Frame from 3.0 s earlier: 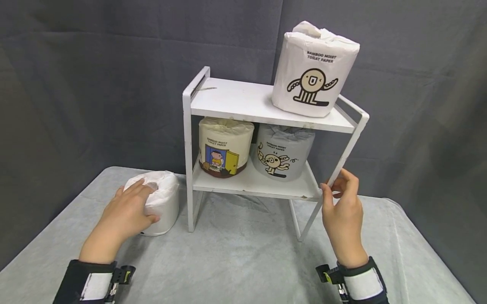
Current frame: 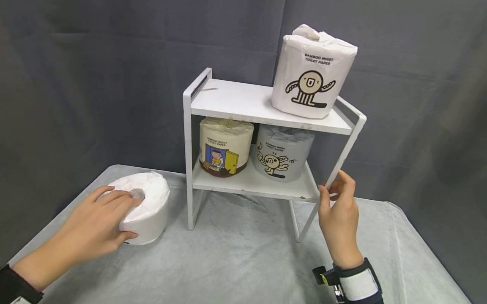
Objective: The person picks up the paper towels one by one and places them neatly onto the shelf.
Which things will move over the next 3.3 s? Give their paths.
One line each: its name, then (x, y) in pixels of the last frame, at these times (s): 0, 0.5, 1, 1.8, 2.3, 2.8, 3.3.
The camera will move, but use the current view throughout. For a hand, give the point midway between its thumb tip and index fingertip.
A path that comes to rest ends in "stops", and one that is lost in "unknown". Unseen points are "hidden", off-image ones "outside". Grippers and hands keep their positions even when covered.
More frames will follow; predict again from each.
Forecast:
white paper-wrapped toilet roll: (140, 207) (136, 205) (133, 205) (141, 218) (148, 222) (163, 224) (194, 219)
left hand: (147, 212) (141, 212) (135, 214) (139, 228) (143, 235) (156, 233) (185, 228)

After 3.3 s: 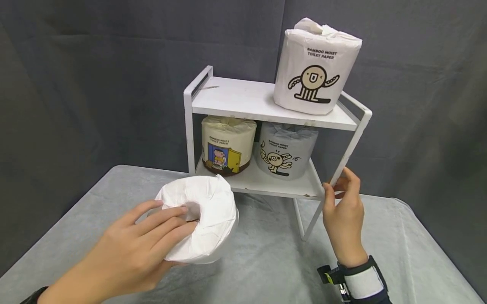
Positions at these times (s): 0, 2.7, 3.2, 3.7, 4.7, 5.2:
white paper-wrapped toilet roll: (197, 219) hidden hidden (221, 113) (235, 83) (229, 70)

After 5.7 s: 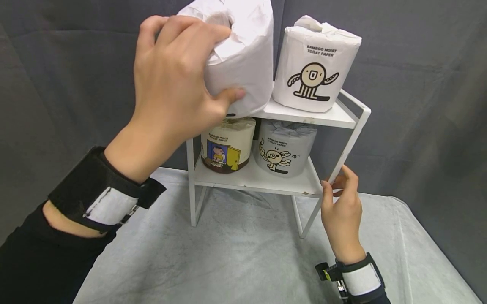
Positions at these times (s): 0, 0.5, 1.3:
left hand: (238, 67) (245, 55) unknown

